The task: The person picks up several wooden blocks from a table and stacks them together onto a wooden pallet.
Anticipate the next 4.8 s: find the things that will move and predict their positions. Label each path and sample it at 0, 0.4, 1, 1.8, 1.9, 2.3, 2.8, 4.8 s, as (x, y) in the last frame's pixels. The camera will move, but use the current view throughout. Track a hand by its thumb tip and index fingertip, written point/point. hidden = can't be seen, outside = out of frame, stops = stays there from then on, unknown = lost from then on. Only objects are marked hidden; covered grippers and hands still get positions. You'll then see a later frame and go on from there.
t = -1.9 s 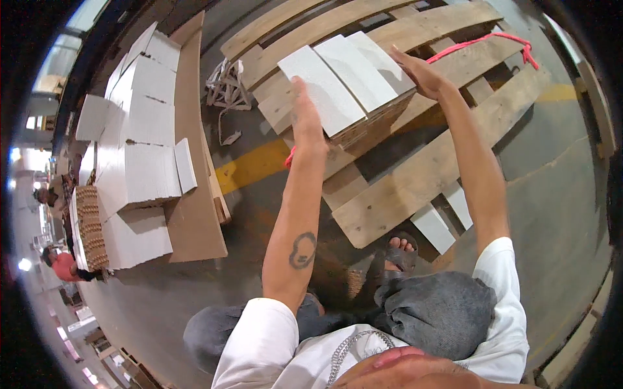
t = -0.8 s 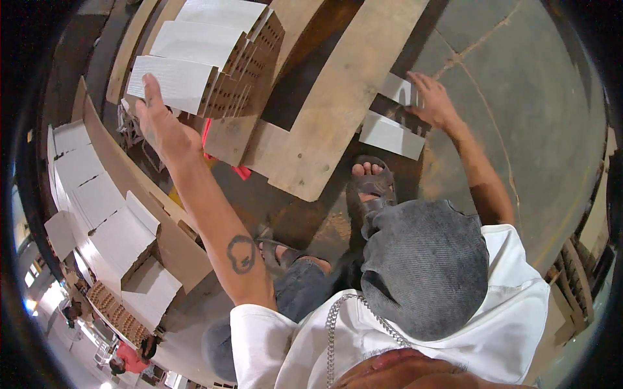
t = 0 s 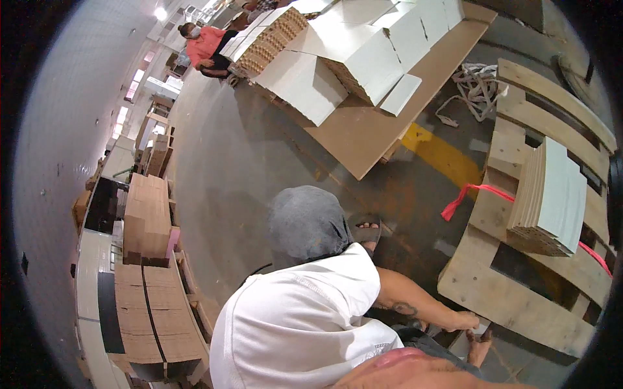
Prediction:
thick stack of white wooden boards: (478, 329) (485, 370) (488, 368) outside (500, 379) (587, 174) (558, 139) (594, 225)
left hand: (470, 328)/(469, 329) (477, 362)/(496, 355) (470, 343)/(484, 342) (466, 248)/(478, 236) (488, 234)/(490, 220) (589, 255)/(579, 197) (575, 202)/(560, 173) (602, 204)/(595, 175)
right hand: (470, 333)/(487, 327) (477, 337)/(488, 330) (470, 359)/(482, 361) outside outside/(496, 385) (593, 232)/(586, 218) (576, 175)/(571, 170) (599, 206)/(590, 205)

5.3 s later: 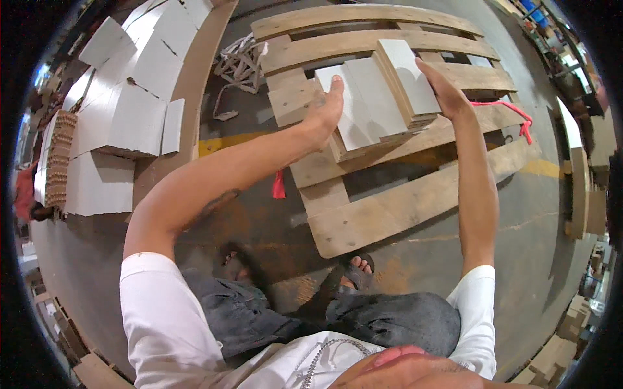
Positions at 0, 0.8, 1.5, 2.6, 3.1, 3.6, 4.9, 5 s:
left hand: (337, 76)/(335, 93) (345, 140)/(341, 142) (304, 249)/(299, 239) (292, 257)/(289, 250) (317, 247)/(317, 238) (318, 248)/(312, 243) (296, 253)/(286, 250) (293, 256)/(284, 253)
right hand: (418, 60)/(404, 68) outside (292, 213)/(285, 199) (272, 220)/(272, 213) (282, 208)/(279, 194) (277, 216)/(276, 206) (277, 222)/(272, 211) (276, 225)/(271, 214)

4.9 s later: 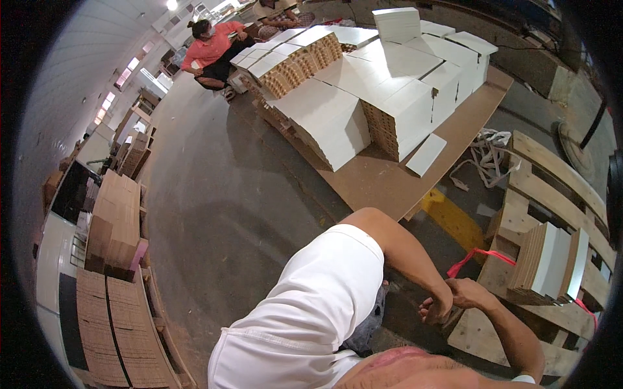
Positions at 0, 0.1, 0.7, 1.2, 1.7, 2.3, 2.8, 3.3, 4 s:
left hand: (423, 324)/(417, 316) (419, 323)/(414, 316) (418, 321)/(414, 317) (419, 325)/(414, 315) (418, 323)/(414, 315) (419, 319)/(415, 313) (423, 316)/(420, 313) (431, 183)/(420, 166) (421, 173)/(412, 156)
right hand: (447, 295)/(446, 284) (444, 296)/(443, 285) (448, 297)/(447, 285) (445, 296)/(445, 284) (446, 296)/(447, 282) (443, 295)/(445, 282) (448, 292)/(453, 285) (448, 281)/(450, 265) (433, 285)/(437, 274)

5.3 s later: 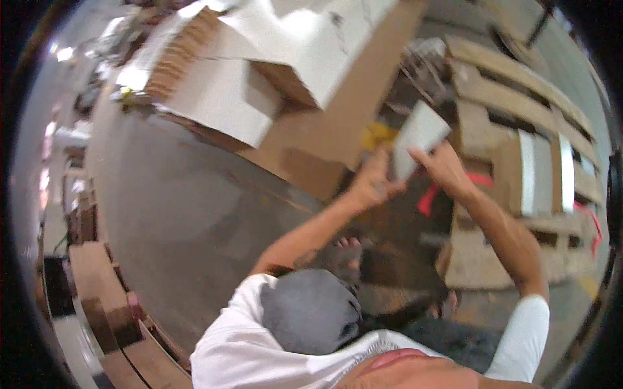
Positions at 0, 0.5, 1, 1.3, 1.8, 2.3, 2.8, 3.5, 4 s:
thin stack of white wooden boards: (419, 138) (429, 108) (416, 140) (407, 141) (401, 139) (401, 124) (415, 146) (426, 150) (425, 152)
left hand: (403, 185)/(394, 146) (384, 212)/(377, 214) (384, 217)/(380, 213) (384, 214)/(382, 210) (388, 213)/(384, 212) (392, 216)/(388, 210) (392, 221)/(391, 220) (403, 224)/(400, 222) (404, 224)/(399, 223)
right hand: (411, 152)/(419, 152) (421, 113)/(430, 119) (404, 150)/(407, 156) (403, 153)/(407, 156) (397, 156)/(400, 155) (402, 155)/(404, 151) (421, 128)/(430, 125) (431, 142)/(436, 136) (432, 147)/(437, 140)

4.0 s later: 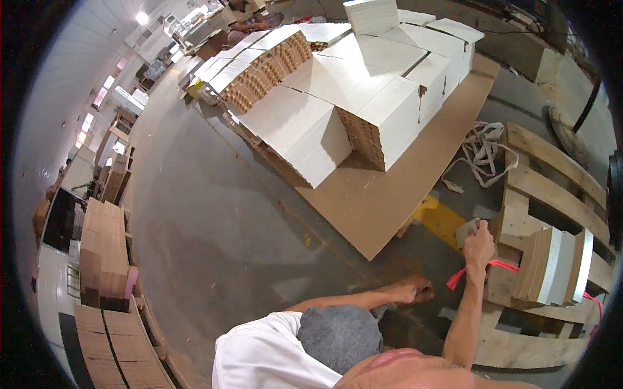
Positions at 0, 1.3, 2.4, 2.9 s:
thin stack of white wooden boards: (467, 233) (463, 226) (579, 266) (583, 295)
left hand: (430, 295)/(426, 293) (426, 268)/(422, 244) (551, 236)/(568, 211) (534, 209)/(535, 200)
right hand: (474, 229)/(480, 223) (465, 225)/(470, 222) (569, 305)/(591, 278) (562, 329)/(585, 306)

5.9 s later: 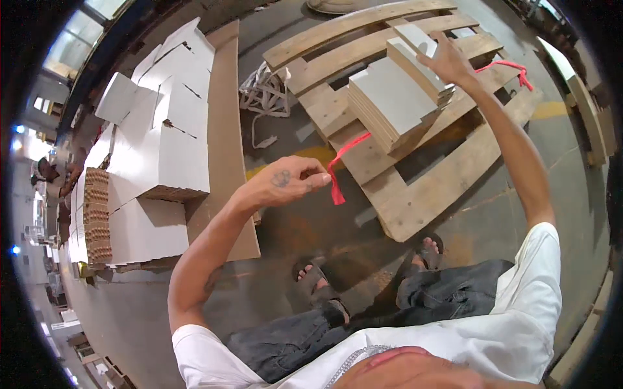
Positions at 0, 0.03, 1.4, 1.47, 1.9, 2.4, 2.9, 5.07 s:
left hand: (323, 179)/(315, 182) (316, 179)/(309, 182) (343, 164)/(339, 158) (343, 162)/(340, 154) (346, 152)/(348, 146) (338, 165)/(338, 163) (332, 178)/(315, 184) (332, 174)/(330, 174)

